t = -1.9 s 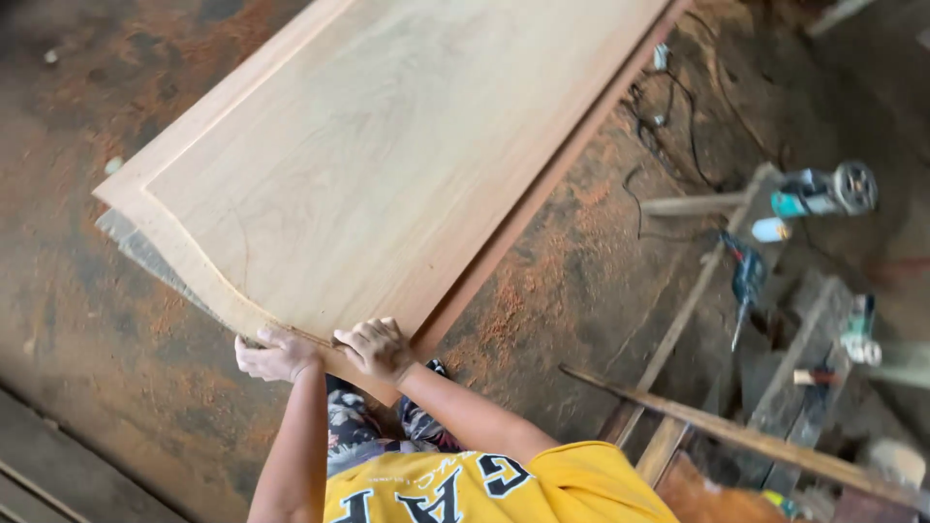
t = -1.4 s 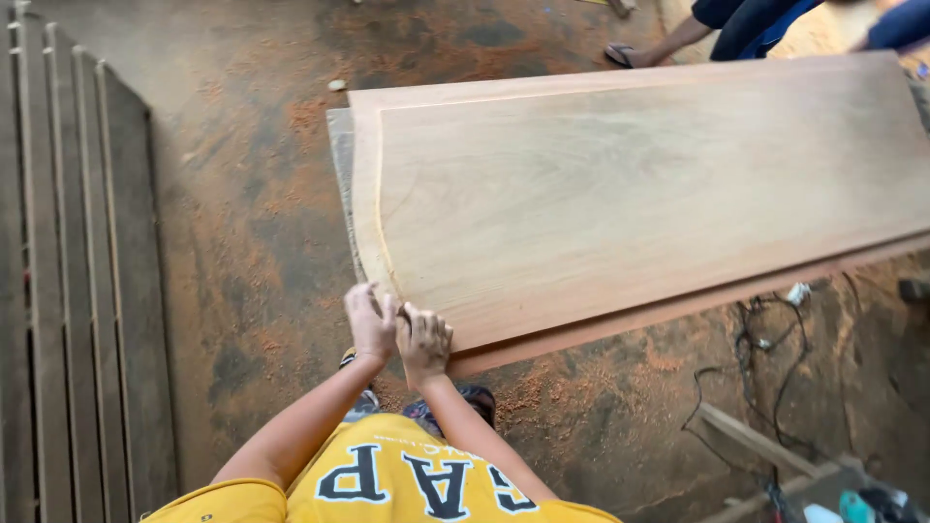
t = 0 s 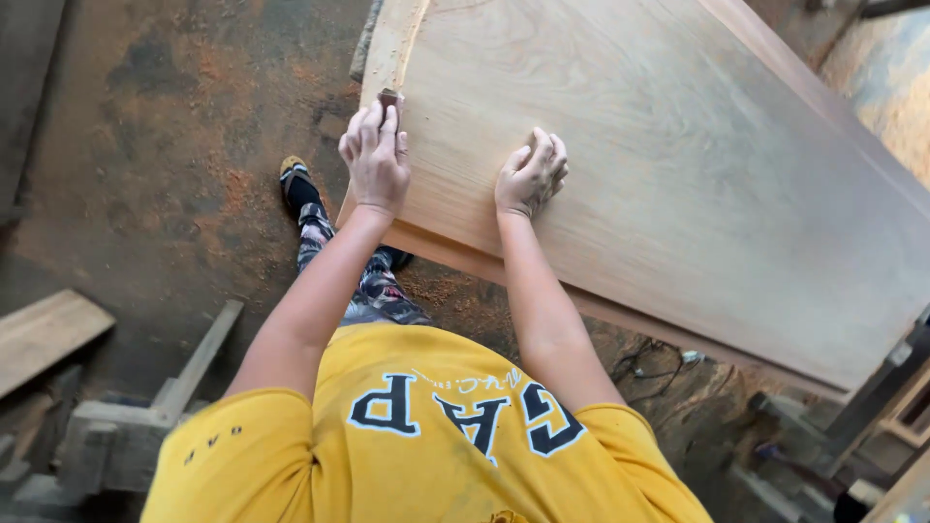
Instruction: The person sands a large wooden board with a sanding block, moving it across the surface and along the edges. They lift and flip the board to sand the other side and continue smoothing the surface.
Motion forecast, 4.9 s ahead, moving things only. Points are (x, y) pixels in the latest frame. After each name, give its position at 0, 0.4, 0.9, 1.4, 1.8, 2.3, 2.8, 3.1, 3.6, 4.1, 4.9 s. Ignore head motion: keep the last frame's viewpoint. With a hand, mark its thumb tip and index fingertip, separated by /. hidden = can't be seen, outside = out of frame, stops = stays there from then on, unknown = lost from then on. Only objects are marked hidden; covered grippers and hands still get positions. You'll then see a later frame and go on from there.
small folded brown sandpaper block: (388, 102) (382, 162) (384, 125) (389, 90) outside outside outside outside outside outside outside
left hand: (402, 135)/(393, 109) (396, 174)/(391, 157) (390, 140)/(387, 121) (395, 118)/(396, 84) outside outside outside outside outside outside outside
right hand: (525, 152)/(538, 132) (526, 153)/(538, 134) (525, 157)/(536, 136) (530, 148)/(542, 132) (537, 133)/(549, 121) (543, 122)/(570, 113) stops

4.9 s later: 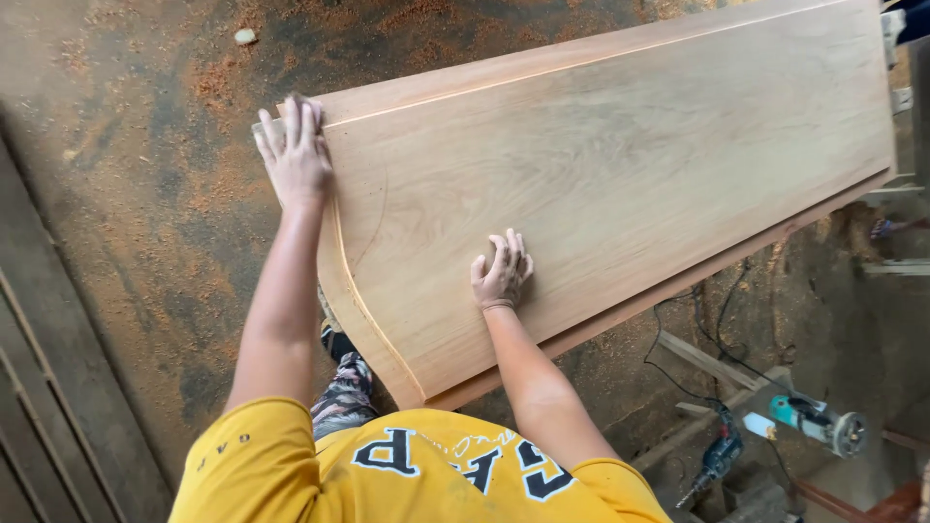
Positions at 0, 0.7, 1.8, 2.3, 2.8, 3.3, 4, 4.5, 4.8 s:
small folded brown sandpaper block: (310, 110) (319, 167) (313, 138) (310, 99) (312, 125) (340, 243) (419, 385) (475, 418) (475, 427)
left hand: (320, 147)/(308, 113) (327, 190)/(314, 158) (323, 173)/(310, 137) (325, 138)/(313, 105) (323, 160)/(316, 128) (355, 264)/(344, 235) (426, 412)/(421, 386) (470, 437)/(472, 406) (480, 439)/(484, 413)

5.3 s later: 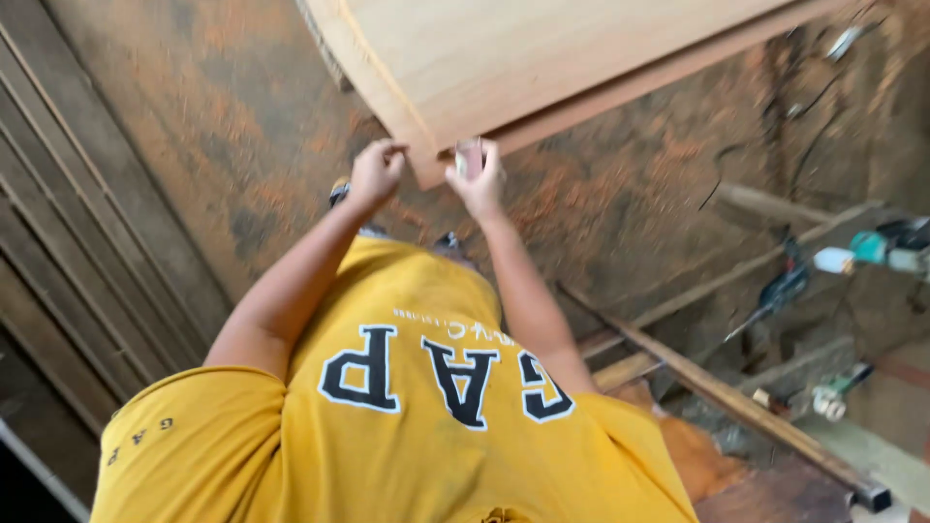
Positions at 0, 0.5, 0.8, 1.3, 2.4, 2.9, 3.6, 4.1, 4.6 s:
small folded brown sandpaper block: (468, 157) (420, 121) (415, 116) (355, 39) outside outside outside outside outside
left hand: (403, 164)/(408, 155) (345, 134)/(353, 126) (340, 137)/(347, 128) (284, 146)/(291, 139) (112, 118)/(118, 120) (101, 154)/(105, 163) (88, 123)/(96, 132) (95, 118)/(100, 126) (110, 115)/(117, 123)
right hand: (446, 170)/(470, 151) (419, 131)/(426, 109) (419, 128)/(422, 106) (359, 53)/(362, 29) outside outside outside outside outside

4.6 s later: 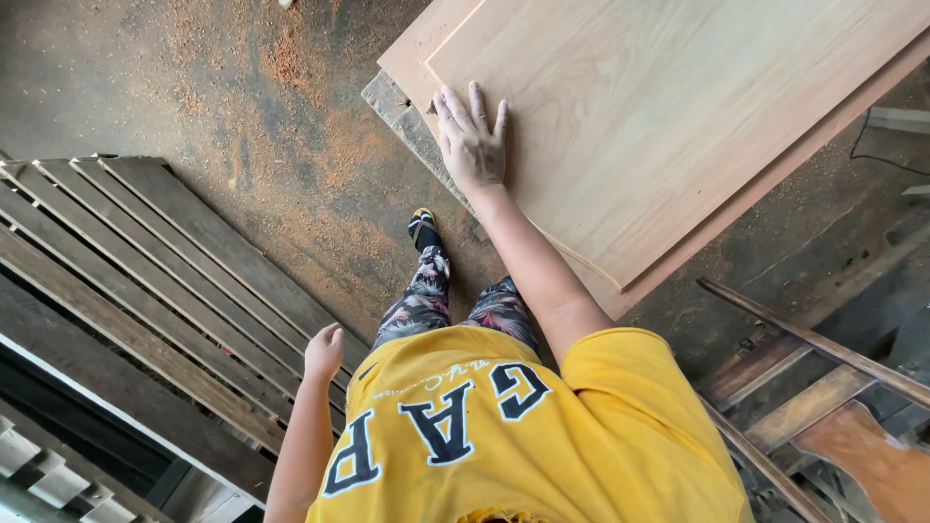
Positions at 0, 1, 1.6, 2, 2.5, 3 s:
small folded brown sandpaper block: (434, 106) (646, 286) (657, 349) (615, 295) (596, 285) (480, 196)
left hand: (342, 329)/(340, 325) (388, 270)/(383, 255) (567, 236)/(535, 217) (532, 309)/(535, 300) (408, 339)/(400, 332) (364, 295)/(356, 288)
right hand: (437, 120)/(432, 92) (641, 302)/(641, 284) (651, 356)/(656, 339) (621, 302)/(619, 293) (600, 289)/(595, 284) (489, 205)/(482, 195)

